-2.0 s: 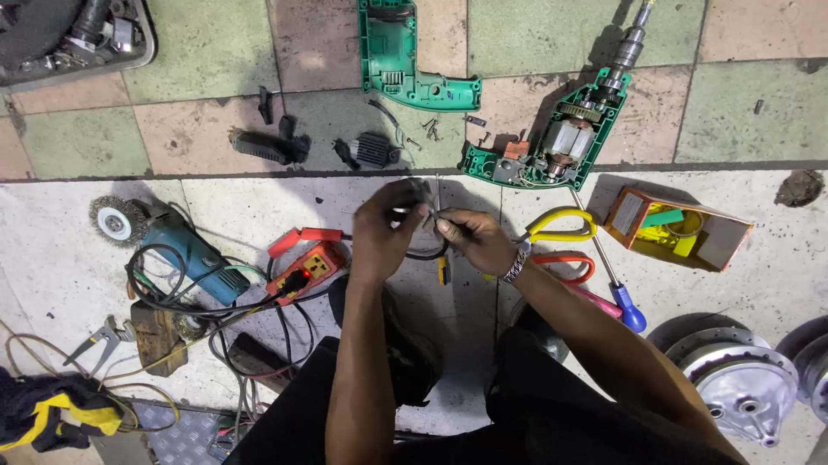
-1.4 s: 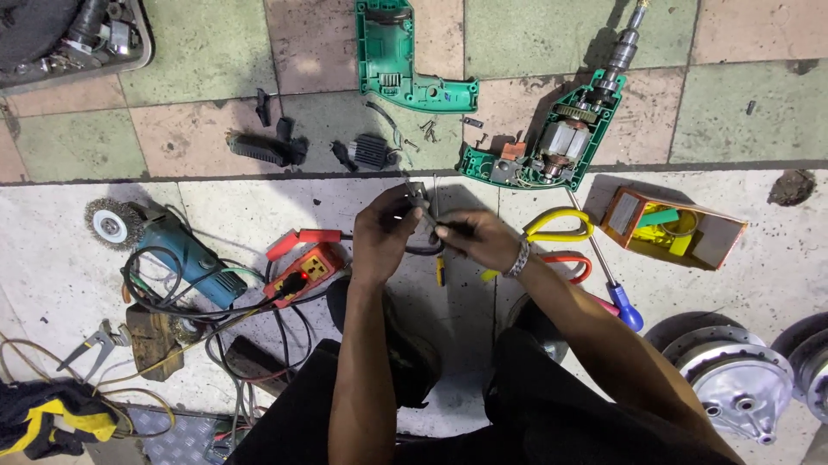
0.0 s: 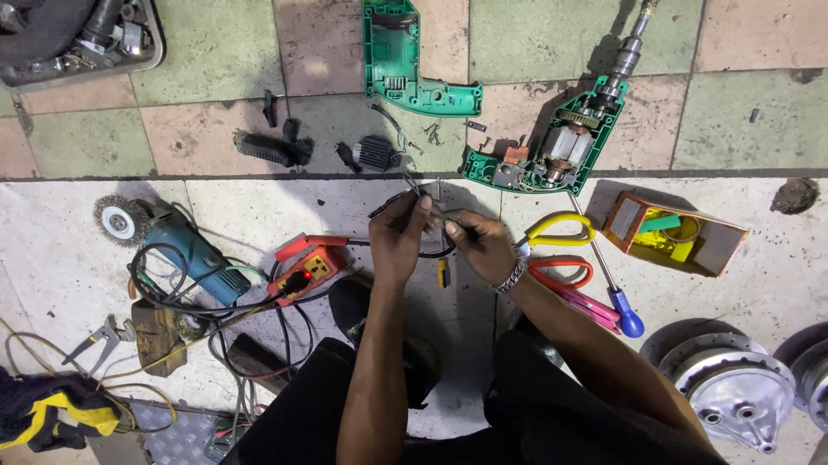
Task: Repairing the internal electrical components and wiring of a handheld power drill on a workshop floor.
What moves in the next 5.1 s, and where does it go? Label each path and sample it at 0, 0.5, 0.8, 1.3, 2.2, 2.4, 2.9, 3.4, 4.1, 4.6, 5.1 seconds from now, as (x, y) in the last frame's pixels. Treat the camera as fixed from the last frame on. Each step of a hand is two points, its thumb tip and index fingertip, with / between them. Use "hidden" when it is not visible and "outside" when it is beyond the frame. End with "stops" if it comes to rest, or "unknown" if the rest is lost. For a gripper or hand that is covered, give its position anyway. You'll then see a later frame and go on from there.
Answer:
black power cord: (424, 254) (373, 248) (372, 246) (375, 253) (383, 239) (383, 238) (372, 233) stops
left hand: (426, 200)/(425, 192) (437, 204)/(433, 198) (440, 206)/(436, 198) (452, 216)/(443, 210) (477, 205)/(471, 195) (471, 201)/(470, 200) (458, 198)/(472, 174) (464, 200)/(474, 192) (469, 211)/(470, 200) (457, 208)/(466, 198) (464, 208)/(465, 196)
right hand: (449, 222)/(441, 224) (448, 226)/(451, 237) (451, 236)/(443, 240) (453, 237)/(448, 238) (472, 209)/(475, 200) (472, 211)/(472, 202) (477, 210)/(476, 205) (475, 213)/(478, 207) (476, 213)/(484, 211) (473, 216)/(473, 212) (476, 219)/(476, 212)

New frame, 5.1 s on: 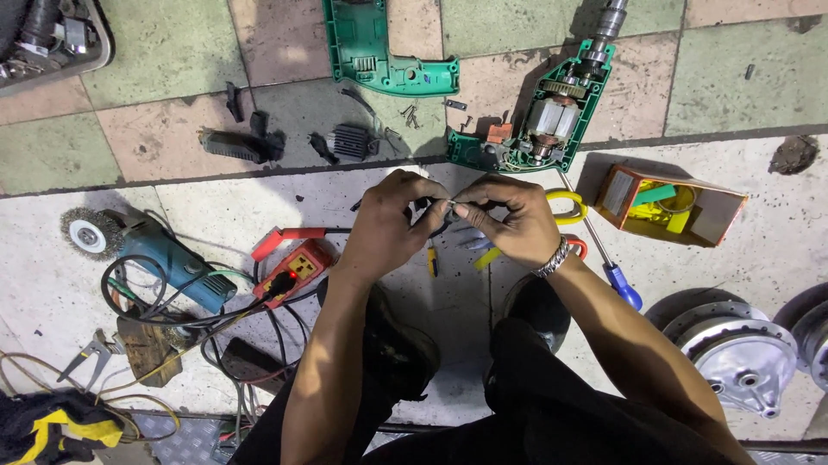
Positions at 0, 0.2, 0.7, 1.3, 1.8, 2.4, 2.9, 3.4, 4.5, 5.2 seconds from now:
black power cord: (344, 231) (346, 231) (348, 231) (352, 230) (354, 234) (348, 235) (348, 239) (391, 259) (353, 244) (353, 236)
left hand: (444, 202)/(444, 188) (443, 200)/(442, 190) (444, 201)/(448, 186) (452, 195)/(447, 189) (450, 191)/(448, 186) (445, 193)/(443, 183) (444, 186)/(438, 188) (344, 112)/(376, 126) (454, 204)/(449, 190) (452, 197)/(450, 188)
right hand: (459, 211)/(458, 203) (457, 210)/(458, 204) (469, 205)/(467, 201) (461, 203)/(463, 201) (456, 204)/(455, 201) (453, 211)/(448, 207) (452, 215)/(442, 218) (452, 231)/(448, 231) (450, 214)/(449, 211) (455, 207)/(452, 201)

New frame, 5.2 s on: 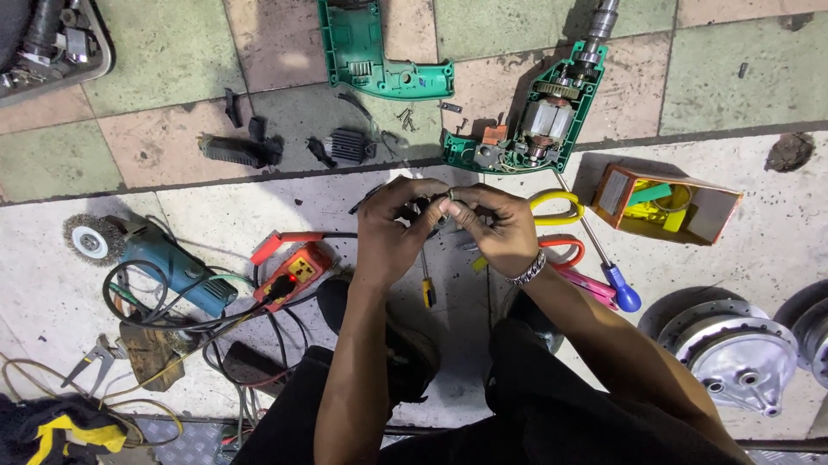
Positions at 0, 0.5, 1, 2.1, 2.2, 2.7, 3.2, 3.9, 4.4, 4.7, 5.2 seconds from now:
black power cord: (349, 235) (342, 233) (341, 232) (345, 234) (345, 235) (350, 234) (348, 234) (365, 251) (395, 284) (398, 273) (419, 244)
open green drill body with motor and switch: (550, 114) (550, 114) (550, 114) (550, 114) (550, 114) (550, 114) (550, 114) (550, 114) (550, 114) (525, 130) (547, 136)
left hand: (447, 195)/(444, 187) (442, 200)/(448, 187) (442, 202)/(441, 196) (441, 204)/(442, 199) (444, 207)/(441, 200) (442, 201)/(443, 197) (440, 204)/(439, 198) (453, 205)/(450, 211) (425, 197)/(434, 169) (459, 180)/(480, 142) (495, 174)/(501, 145)
right hand: (450, 205)/(448, 200) (448, 209)/(447, 205) (449, 216)/(452, 211) (453, 211)/(456, 206) (454, 213)/(457, 206) (450, 206)/(450, 206) (455, 208)/(452, 205) (452, 222)/(454, 217) (484, 299)/(487, 293) (467, 257)/(479, 257) (478, 193)/(483, 204)

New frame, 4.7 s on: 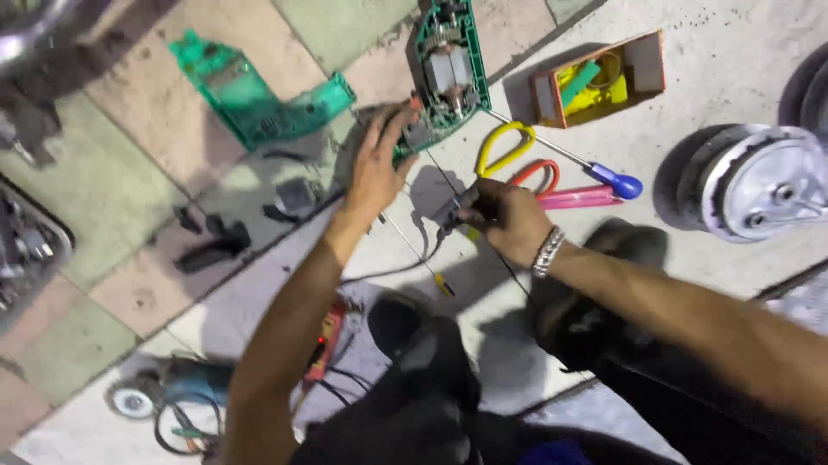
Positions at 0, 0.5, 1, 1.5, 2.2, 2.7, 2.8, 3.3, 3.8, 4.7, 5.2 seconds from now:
black power cord: (408, 267) (408, 231) (422, 207) (420, 205) (419, 208) (417, 213) (419, 212) (420, 214) (421, 211) (419, 211) (412, 224)
open green drill body with motor and switch: (446, 71) (461, 67) (470, 89) (469, 84) (463, 87) (462, 86) (463, 85) (465, 82) (463, 78) (461, 76) (456, 75)
left hand: (420, 153)/(412, 108) (440, 127)/(428, 98) (439, 125)/(429, 101) (439, 129)/(427, 103) (437, 143)/(427, 101) (439, 142)/(435, 110) (439, 142)/(436, 109) (437, 148)/(435, 115) (443, 140)/(438, 111) (444, 141)/(438, 115) (438, 150)/(432, 123)
right hand: (462, 219)/(474, 213) (439, 155)/(450, 163) (452, 143)/(461, 145) (455, 144)/(458, 143) (452, 143)/(460, 138) (453, 142)/(460, 142) (452, 143)/(458, 138) (454, 145)/(458, 154) (452, 140)/(459, 148) (455, 136)/(457, 137) (573, 198)/(587, 157)

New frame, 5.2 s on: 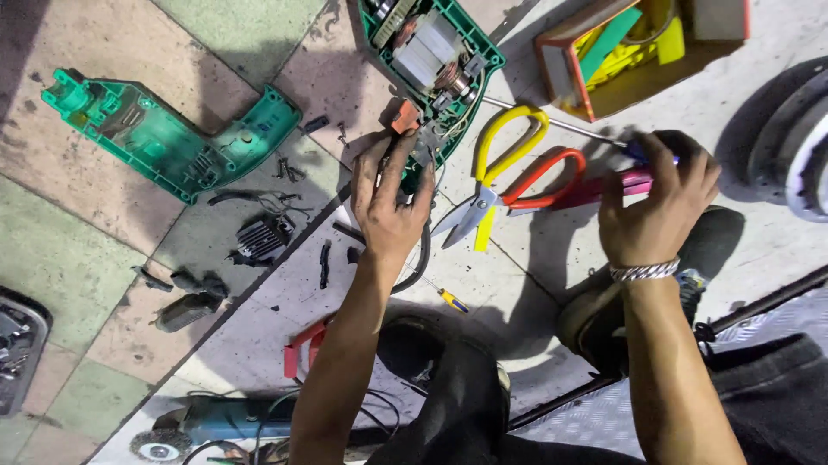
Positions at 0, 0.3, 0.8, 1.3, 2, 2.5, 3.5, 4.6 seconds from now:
black power cord: (417, 271) (414, 282) (403, 293) (406, 280) stops
small yellow-handled screwdriver: (441, 292) (441, 292) (449, 281) (593, 225) (546, 192) (448, 190) (447, 213) (452, 202)
open green drill body with motor and switch: (431, 62) (420, 68) (414, 76) (411, 71) (417, 75) (417, 69) (410, 66) (410, 66)
right hand: (615, 183)/(632, 131) (558, 208)/(564, 191) (486, 299)/(487, 299) (625, 210)/(641, 223) (586, 178)/(599, 187) (441, 180)/(493, 195) (511, 232)/(493, 237) (510, 219)/(471, 206)

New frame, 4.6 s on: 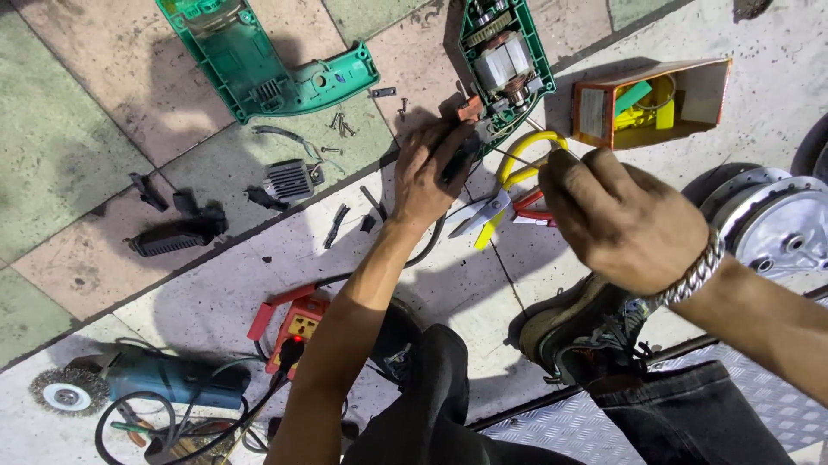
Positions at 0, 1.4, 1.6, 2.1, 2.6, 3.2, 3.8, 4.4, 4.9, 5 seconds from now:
small yellow-handled screwdriver: (533, 165) (544, 185) (545, 183) (546, 188) (546, 180) (549, 182) (558, 191) (558, 175) (578, 223) (581, 231)
open green drill body with motor and switch: (502, 68) (505, 67) (506, 66) (504, 68) (508, 67) (507, 71) (509, 72) (513, 69) (492, 56) (492, 54)
left hand: (472, 149)/(471, 126) (474, 155)/(471, 123) (470, 154)/(470, 125) (470, 157)/(468, 127) (472, 158)/(470, 131) (474, 158)/(472, 128) (467, 156)/(474, 136) (481, 151)/(480, 129) (460, 145)/(454, 115) (464, 157)/(453, 141)
right hand: (574, 190)/(548, 172) (590, 216)/(576, 202) (582, 206)/(590, 184) (618, 236)/(640, 264) (596, 244)/(650, 264) (595, 210)/(574, 177) (566, 210)/(575, 194) (572, 183)/(564, 215) (635, 263)/(629, 246) (621, 245)/(609, 228)

